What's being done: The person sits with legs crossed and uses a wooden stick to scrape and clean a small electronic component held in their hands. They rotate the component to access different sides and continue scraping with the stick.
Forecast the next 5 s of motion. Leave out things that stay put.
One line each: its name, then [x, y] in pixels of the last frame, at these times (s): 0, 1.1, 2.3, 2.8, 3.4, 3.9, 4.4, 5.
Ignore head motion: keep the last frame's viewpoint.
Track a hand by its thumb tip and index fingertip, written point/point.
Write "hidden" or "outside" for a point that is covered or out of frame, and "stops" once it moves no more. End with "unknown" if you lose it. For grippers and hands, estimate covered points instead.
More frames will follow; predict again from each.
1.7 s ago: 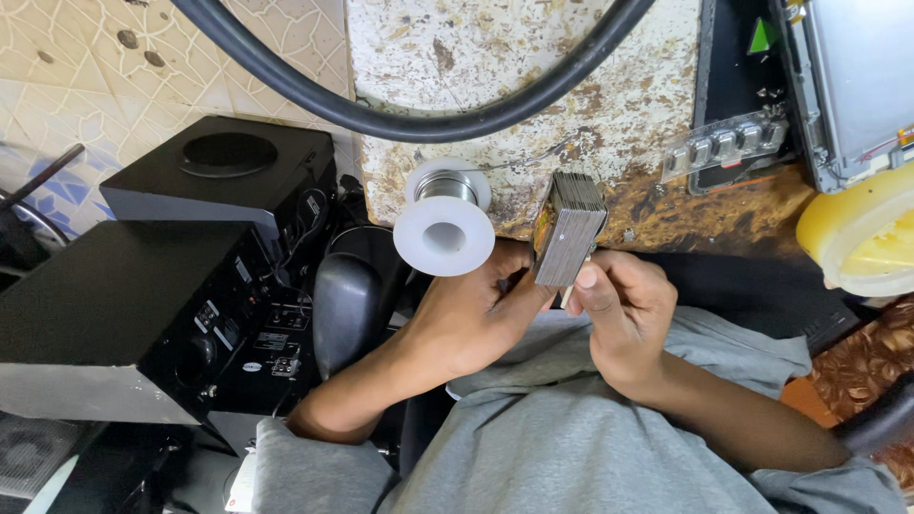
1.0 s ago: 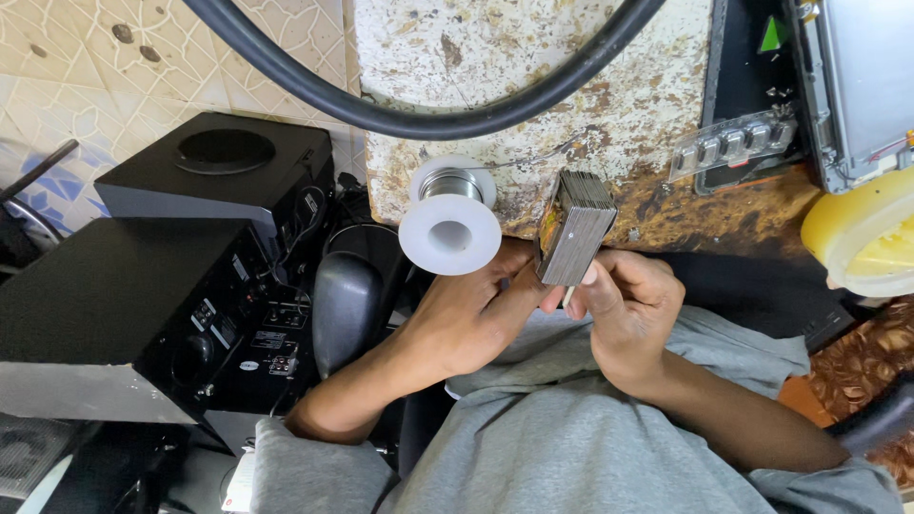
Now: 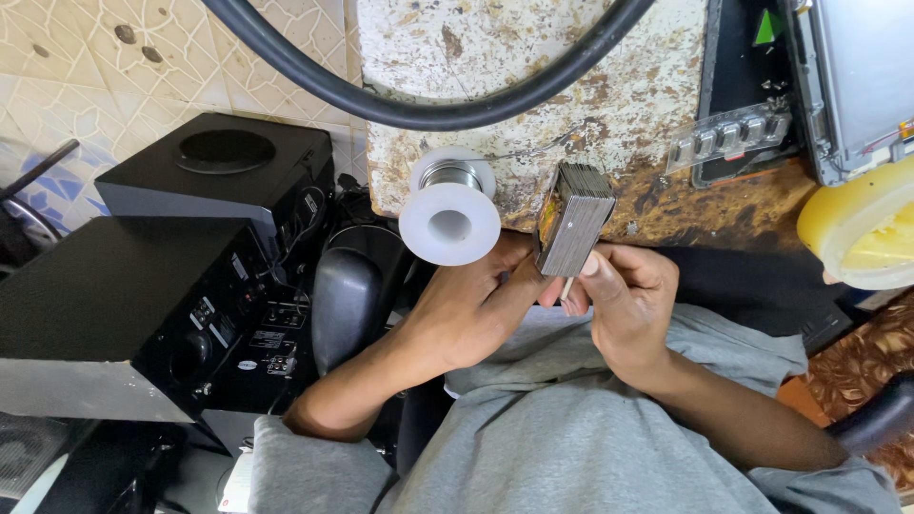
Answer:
small circuit board with charging port: hidden [588, 251] [588, 288] outside outside outside outside outside
cream stick-like USB plug stub: [567, 288] [580, 293] [583, 334] outside outside [640, 506] [639, 481] [642, 486]
left hand: [562, 249]/[550, 303] [567, 280]/[572, 296] [571, 291]/[572, 289] outside outside outside outside outside
right hand: [580, 255]/[575, 297] [591, 268]/[573, 301] [592, 319]/[591, 316] outside/[632, 504] outside/[645, 503] outside/[645, 488] [645, 504]/[641, 468] [649, 508]/[638, 469]

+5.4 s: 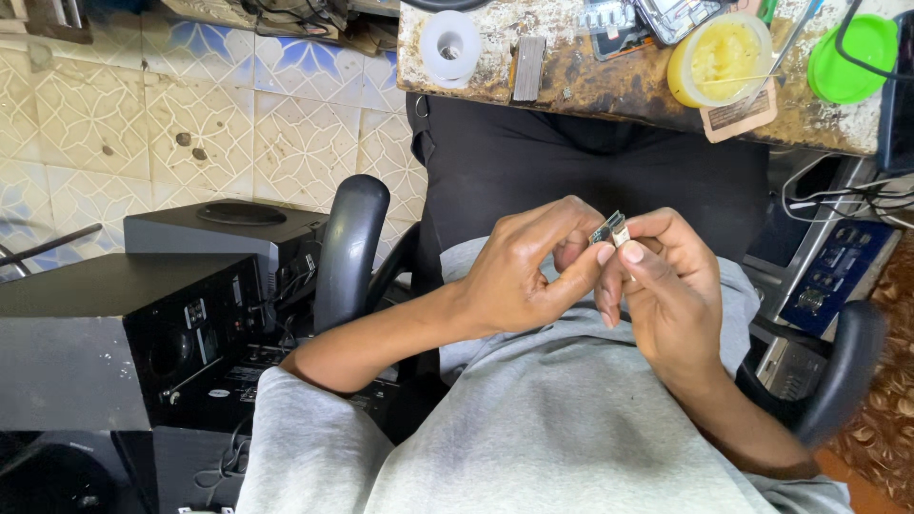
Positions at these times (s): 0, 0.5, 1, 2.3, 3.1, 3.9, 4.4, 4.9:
small circuit board with charging port: [608, 227] [608, 226] [607, 242] [598, 332] [604, 328] [612, 305] [617, 292] [619, 271]
cream stick-like USB plug stub: [621, 238] [623, 236] [626, 253] hidden [607, 367] [605, 376] [627, 307] [626, 302]
left hand: [605, 244]/[600, 249] [599, 239]/[619, 228] [599, 246]/[621, 243] [587, 334]/[598, 323] [593, 339]/[593, 340] [591, 349]/[593, 350] [628, 309]/[614, 287] [614, 284]/[606, 286]
right hand: [634, 249]/[619, 233] [627, 247]/[621, 232] [627, 261]/[631, 241] [607, 343]/[617, 327] [614, 358]/[625, 357] [614, 373]/[626, 364] [640, 299]/[647, 289] [640, 285]/[663, 274]

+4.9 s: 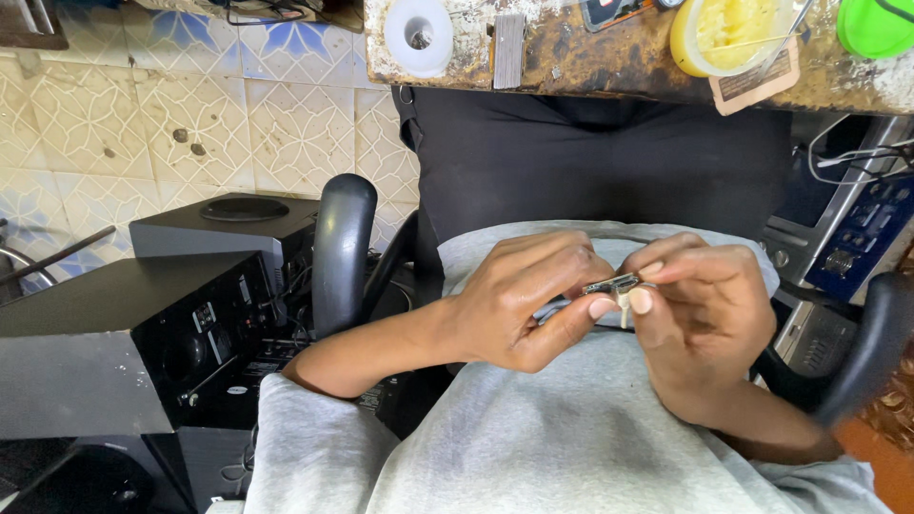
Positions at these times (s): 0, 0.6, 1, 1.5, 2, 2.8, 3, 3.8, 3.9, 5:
small circuit board with charging port: [611, 284] [606, 299] [605, 309] [602, 309] [602, 307] [601, 304] [602, 304] [601, 304] [601, 304] [601, 295]
cream stick-like USB plug stub: [624, 308] [621, 326] [621, 338] [618, 338] [620, 347] [619, 346] [620, 345] [619, 344] stops
left hand: [604, 302]/[598, 297] [601, 317]/[614, 317] [594, 327]/[611, 330] [593, 325]/[609, 328] [594, 324]/[605, 326] [594, 321]/[609, 326] [593, 322]/[608, 323] [593, 321]/[608, 322] [591, 320]/[608, 322] [595, 312]/[612, 319]
right hand: [639, 290]/[665, 276] [631, 315]/[648, 304] [634, 331]/[660, 316] [627, 329]/[656, 317] [624, 325]/[660, 314] [625, 322]/[652, 310] [623, 319]/[654, 311] [624, 323]/[656, 312] [625, 323]/[657, 312] [628, 314]/[658, 303]

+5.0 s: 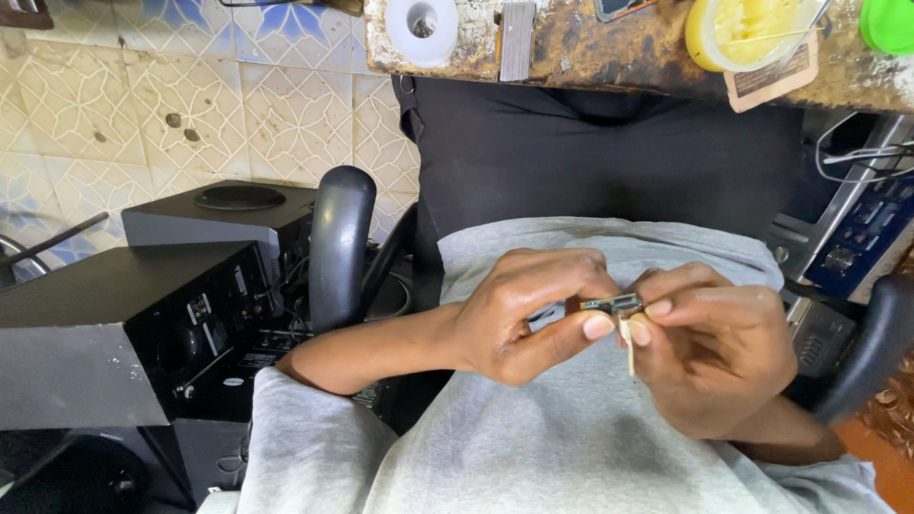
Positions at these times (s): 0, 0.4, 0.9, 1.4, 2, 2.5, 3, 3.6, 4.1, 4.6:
small circuit board with charging port: [613, 303] [614, 295] [619, 300] [625, 293] [606, 261] [623, 249] [622, 240] [626, 244] [629, 295] [625, 284]
cream stick-like USB plug stub: [628, 343] [635, 338] [645, 339] [668, 338] [645, 311] [683, 247] [683, 247] [681, 283] [696, 305] [678, 300]
left hand: [607, 322]/[623, 327] [611, 332]/[620, 321] [606, 304]/[626, 319] [624, 306]/[607, 278] [598, 264]/[594, 249] [600, 258]/[609, 249] [599, 248]/[605, 235] [600, 254]/[614, 230] [599, 277]/[627, 274] [600, 317]/[632, 252]
right hand: [638, 320]/[668, 309] [644, 312]/[674, 294] [648, 312]/[671, 289] [660, 301]/[661, 284] [624, 318]/[628, 263] [656, 266]/[651, 245] [656, 258]/[672, 235] [637, 279]/[683, 260] [667, 306]/[713, 282] [642, 290]/[693, 282]

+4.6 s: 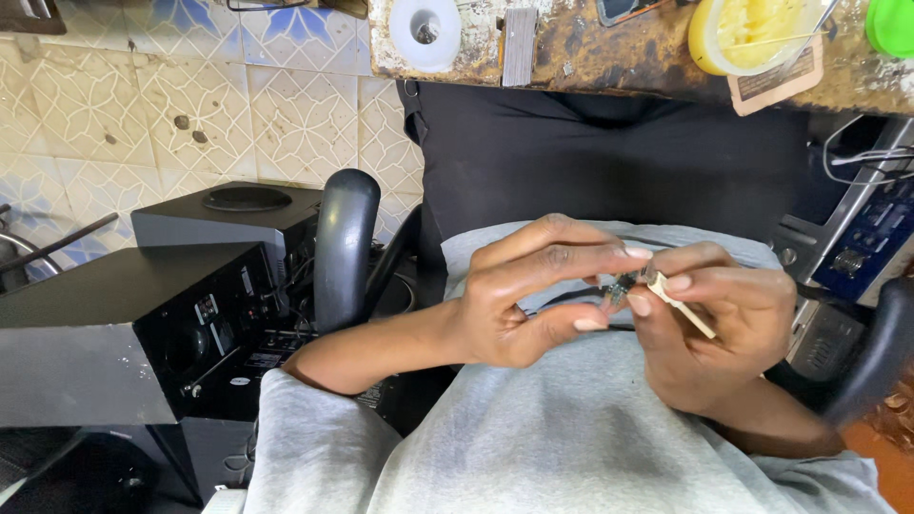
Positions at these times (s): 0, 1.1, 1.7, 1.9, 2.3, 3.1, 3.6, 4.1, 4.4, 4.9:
small circuit board with charging port: [623, 287] [606, 253] [618, 253] [619, 249] [614, 249] [617, 257] [618, 270] [616, 267] [611, 254] [626, 282]
cream stick-like USB plug stub: [677, 303] [634, 258] [656, 275] [658, 277] [658, 279] [663, 283] [660, 294] [662, 295] [664, 299] [639, 304]
left hand: [597, 319]/[630, 255] [604, 277]/[604, 229] [601, 271]/[603, 194] [601, 268]/[614, 234] [598, 265]/[611, 239] [603, 272]/[604, 255] [603, 276]/[612, 262] [603, 279]/[614, 276] [592, 277]/[609, 278] [591, 294]/[617, 299]
right hand: [641, 293]/[692, 285] [635, 269]/[662, 257] [632, 269]/[665, 267] [628, 271]/[650, 269] [623, 271]/[631, 268] [623, 275]/[646, 268] [621, 286]/[653, 273] [621, 288]/[656, 277] [624, 297]/[649, 283] [629, 310]/[652, 300]

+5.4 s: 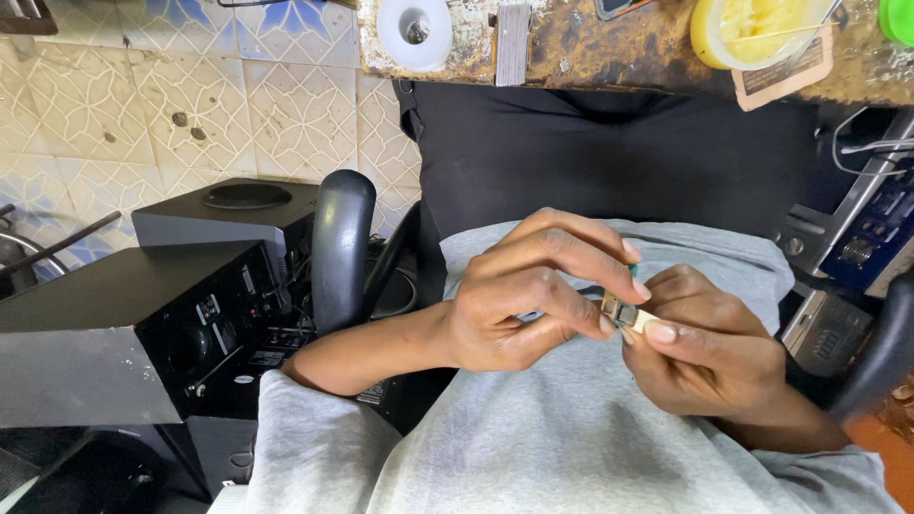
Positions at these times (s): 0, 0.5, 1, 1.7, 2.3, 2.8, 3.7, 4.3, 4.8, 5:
small circuit board with charging port: [621, 303] [626, 302] [626, 307] [624, 317] [623, 326] [622, 327] hidden hidden hidden [604, 239]
cream stick-like USB plug stub: [644, 321] [647, 329] [648, 332] [647, 337] [647, 344] [646, 343] [646, 276] [648, 259] hidden hidden
left hand: [599, 317]/[603, 329] [591, 315]/[616, 334] [595, 319]/[614, 334] [598, 322]/[621, 342] [595, 329]/[614, 354] [594, 334]/[614, 355] [608, 290]/[620, 271] [583, 289]/[631, 263] [606, 264]/[620, 227] [607, 260]/[615, 226]
right hand: [626, 316]/[658, 326] [626, 316]/[652, 336] [618, 319]/[647, 342] [605, 334]/[647, 353] [614, 344]/[653, 359] [614, 342]/[657, 361] [637, 284]/[672, 272] [634, 268]/[659, 252] [625, 246]/[635, 239] [632, 242]/[639, 235]

